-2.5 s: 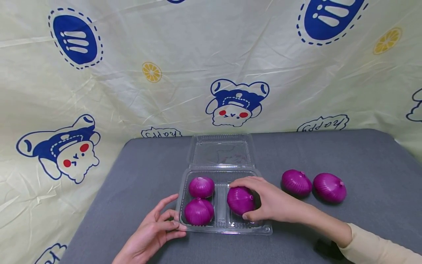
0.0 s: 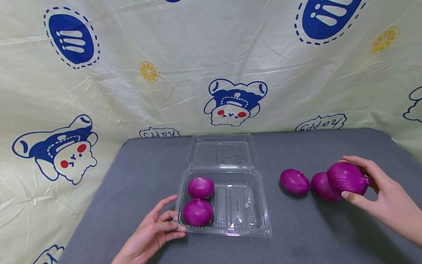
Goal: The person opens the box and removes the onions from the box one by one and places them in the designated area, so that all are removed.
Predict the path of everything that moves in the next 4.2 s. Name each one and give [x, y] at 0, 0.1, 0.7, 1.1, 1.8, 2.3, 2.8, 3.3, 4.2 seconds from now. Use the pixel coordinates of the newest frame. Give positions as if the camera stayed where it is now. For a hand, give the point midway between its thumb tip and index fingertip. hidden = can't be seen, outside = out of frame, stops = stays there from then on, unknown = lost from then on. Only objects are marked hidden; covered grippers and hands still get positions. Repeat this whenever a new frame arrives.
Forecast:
purple onion: [347, 180] [351, 179] [369, 181] [364, 186] [360, 188] stops
right hand: [344, 175] [348, 174] [365, 176] [360, 181] [358, 181] [355, 176] [328, 174] [287, 186] [238, 211]

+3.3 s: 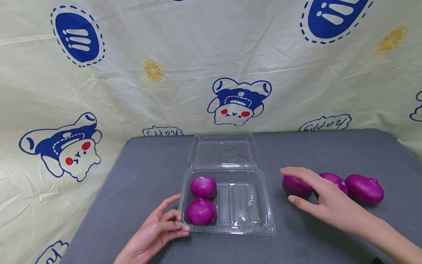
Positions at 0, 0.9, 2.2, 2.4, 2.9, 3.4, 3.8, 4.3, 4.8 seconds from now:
purple onion: [201, 212] [201, 212] [201, 212] [200, 212] [199, 210] [207, 210] [223, 211] [245, 214] [270, 213]
right hand: [291, 186] [241, 211] [208, 208] [206, 207] [203, 207] [212, 207] [226, 208] [247, 214] [271, 212]

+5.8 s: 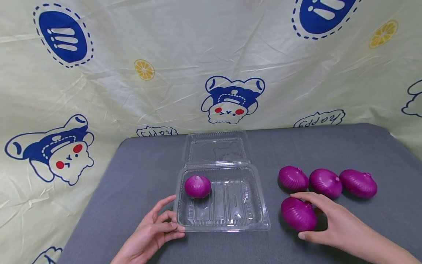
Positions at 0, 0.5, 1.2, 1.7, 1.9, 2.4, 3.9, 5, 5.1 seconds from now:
right hand: [298, 213] [307, 211] [308, 209] [312, 208] [312, 207] [292, 202] [217, 190] [202, 195] [202, 196]

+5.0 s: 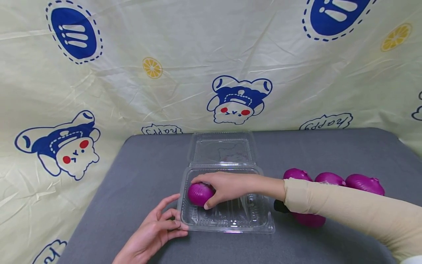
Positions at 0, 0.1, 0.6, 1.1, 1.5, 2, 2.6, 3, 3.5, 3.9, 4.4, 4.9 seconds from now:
purple onion: [201, 194] [201, 194] [205, 195] [214, 199] [226, 201] [242, 201] [264, 208] [279, 212] [301, 218] [327, 219] [351, 220] [358, 218]
right hand: [206, 195] [206, 196] [209, 197] [217, 202] [229, 205] [246, 205] [268, 211] [284, 214] [305, 218] [328, 218] [351, 216] [357, 216]

